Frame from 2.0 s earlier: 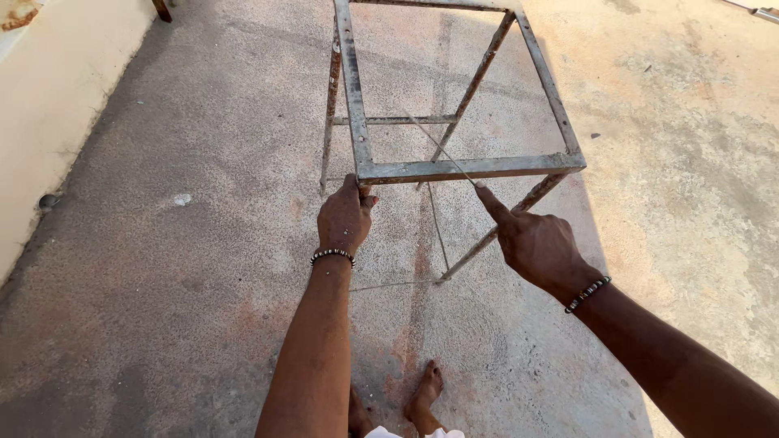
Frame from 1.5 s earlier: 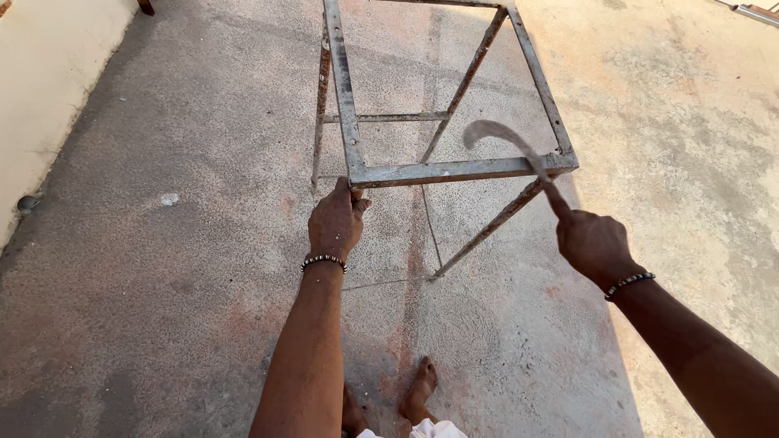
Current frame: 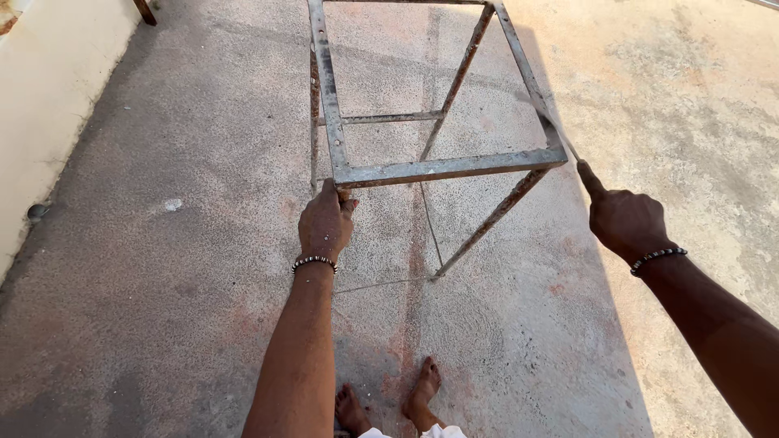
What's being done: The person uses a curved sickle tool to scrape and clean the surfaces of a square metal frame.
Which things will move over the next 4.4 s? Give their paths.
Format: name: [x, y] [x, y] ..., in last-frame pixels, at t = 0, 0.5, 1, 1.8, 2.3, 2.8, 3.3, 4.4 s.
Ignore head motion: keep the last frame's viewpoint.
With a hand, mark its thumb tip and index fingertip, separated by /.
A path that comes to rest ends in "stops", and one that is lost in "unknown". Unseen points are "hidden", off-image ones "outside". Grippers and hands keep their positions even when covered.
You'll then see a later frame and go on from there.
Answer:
curved sickle with wooden handle: [568, 146] [625, 133] [592, 149] [498, 171] [617, 129] [527, 175] [634, 143] [579, 156]
right hand: [596, 207]/[582, 165] [619, 187]/[635, 151] [588, 202]/[603, 169] [537, 217]/[528, 185] [576, 191]/[590, 157] [563, 216]/[564, 175] [588, 203]/[600, 169] [576, 212]/[586, 182]

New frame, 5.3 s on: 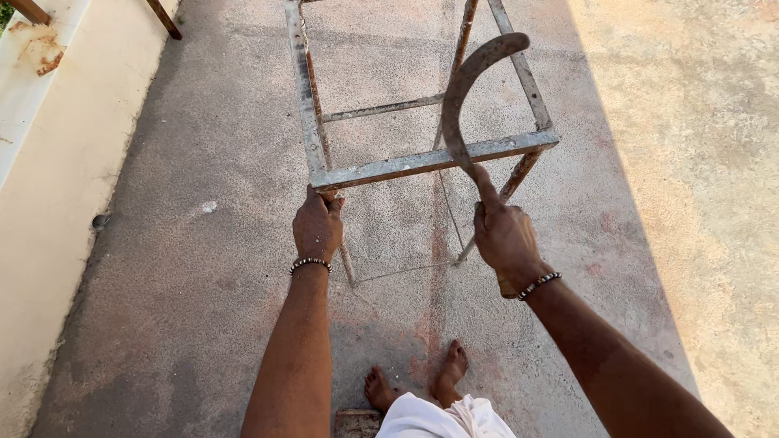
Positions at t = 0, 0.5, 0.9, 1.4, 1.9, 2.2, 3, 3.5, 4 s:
curved sickle with wooden handle: [459, 150] [483, 152] [548, 210] [548, 137] [554, 137] [441, 152] [388, 176] [421, 163] [468, 151]
right hand: [490, 208]/[491, 166] [506, 201]/[509, 161] [537, 260]/[553, 229] [550, 185]/[561, 152] [540, 178]/[549, 140] [466, 209]/[466, 173] [419, 233]/[423, 194] [457, 222]/[455, 183] [512, 210]/[497, 170]

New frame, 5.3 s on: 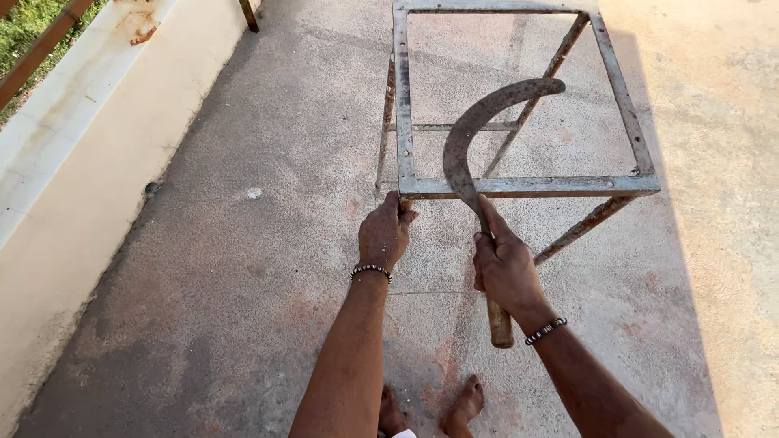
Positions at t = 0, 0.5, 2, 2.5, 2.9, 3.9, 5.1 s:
curved sickle with wooden handle: [461, 183] [503, 180] [549, 196] [562, 190] [638, 182] [621, 176] [625, 178]
square metal stool frame: [499, 136] [497, 138] [506, 132] [518, 133] [521, 137] [508, 140] [503, 142]
right hand: [482, 244]/[485, 205] [524, 237]/[532, 196] [556, 260]/[574, 224] [535, 236]/[553, 197] [612, 220]/[632, 183] [602, 233]/[626, 191] [611, 247]/[621, 203]

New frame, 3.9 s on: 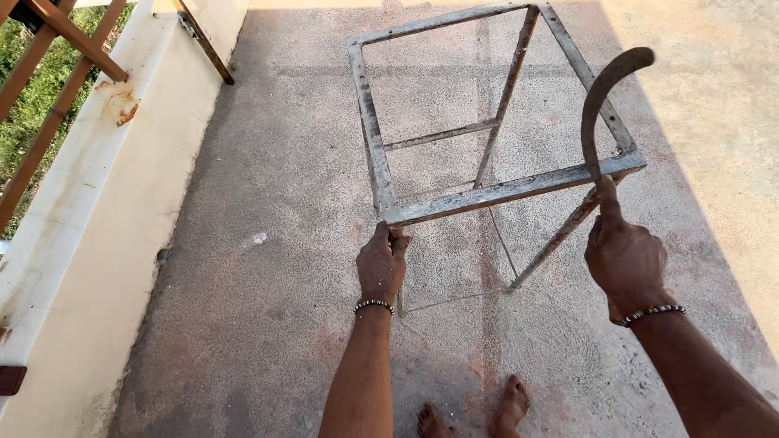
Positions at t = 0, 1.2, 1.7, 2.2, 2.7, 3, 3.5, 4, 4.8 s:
curved sickle with wooden handle: [592, 162] [595, 163] [557, 188] [600, 162] [591, 143] [543, 165] [618, 153] [503, 200] [429, 225]
square metal stool frame: [477, 146] [473, 149] [477, 149] [472, 146] [464, 146] [466, 150] [459, 149] [482, 146] [497, 138]
left hand: [405, 237]/[390, 232] [405, 237]/[390, 233] [407, 237]/[391, 230] [404, 235]/[390, 230] [399, 234]/[384, 229] [400, 236]/[385, 228] [397, 236]/[383, 228] [409, 241]/[386, 225] [460, 285]/[457, 269]
right hand: [587, 222]/[600, 175] [598, 234]/[598, 188] [574, 246]/[576, 203] [638, 204]/[644, 160] [657, 184]/[606, 153] [620, 205]/[594, 169] [638, 220]/[639, 175] [511, 245]/[516, 213] [461, 265]/[457, 241]

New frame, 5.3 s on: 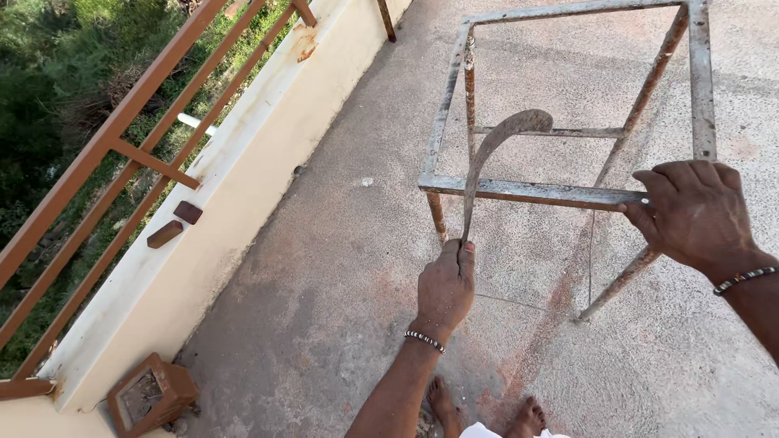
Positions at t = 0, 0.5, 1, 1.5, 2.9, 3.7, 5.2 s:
curved sickle with wooden handle: [469, 207] [459, 204] [442, 202] [405, 186] [440, 187] [459, 105] [433, 176]
square metal stool frame: [566, 144] [560, 140] [563, 142] [567, 139] [562, 143] [571, 164] [546, 152]
left hand: [470, 247]/[466, 249] [428, 236]/[417, 239] [420, 233]/[409, 237] [400, 228]/[390, 234] [427, 222]/[416, 226] [456, 127]/[462, 138] [418, 210]/[422, 208]
right hand: [619, 206]/[640, 182] [626, 219]/[659, 217] [640, 218]/[674, 215] [619, 217]/[652, 208] [615, 223]/[649, 218] [635, 244]/[631, 243] [642, 202]/[671, 199]

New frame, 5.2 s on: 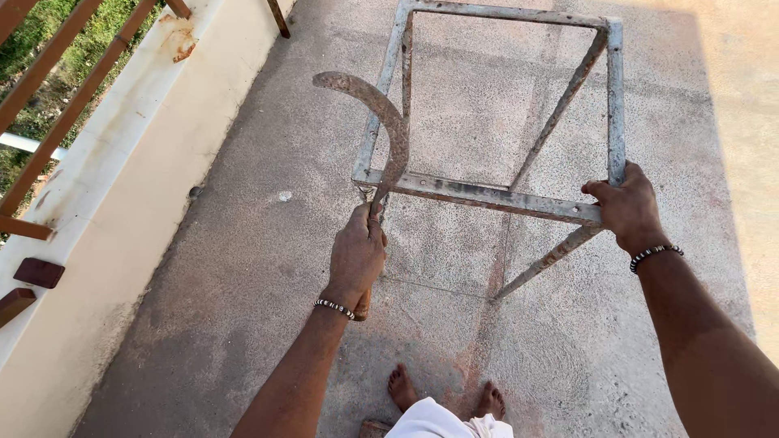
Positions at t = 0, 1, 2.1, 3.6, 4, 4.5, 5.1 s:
curved sickle with wooden handle: [389, 178] [436, 185] [478, 230] [607, 222] [618, 235] [634, 279] [488, 241]
square metal stool frame: [493, 144] [486, 138] [469, 146] [475, 150] stops
left hand: [378, 217]/[380, 214] [442, 218]/[441, 222] [378, 197]/[365, 193] [385, 213]/[371, 208] [384, 214]/[372, 203] [382, 214]/[371, 205] [390, 215]/[379, 204]
right hand: [588, 186]/[609, 182] [481, 296]/[495, 245] [492, 287]/[503, 251] [577, 287]/[598, 258] [575, 293]/[601, 265] [613, 324]/[637, 302] [520, 293]/[525, 283]

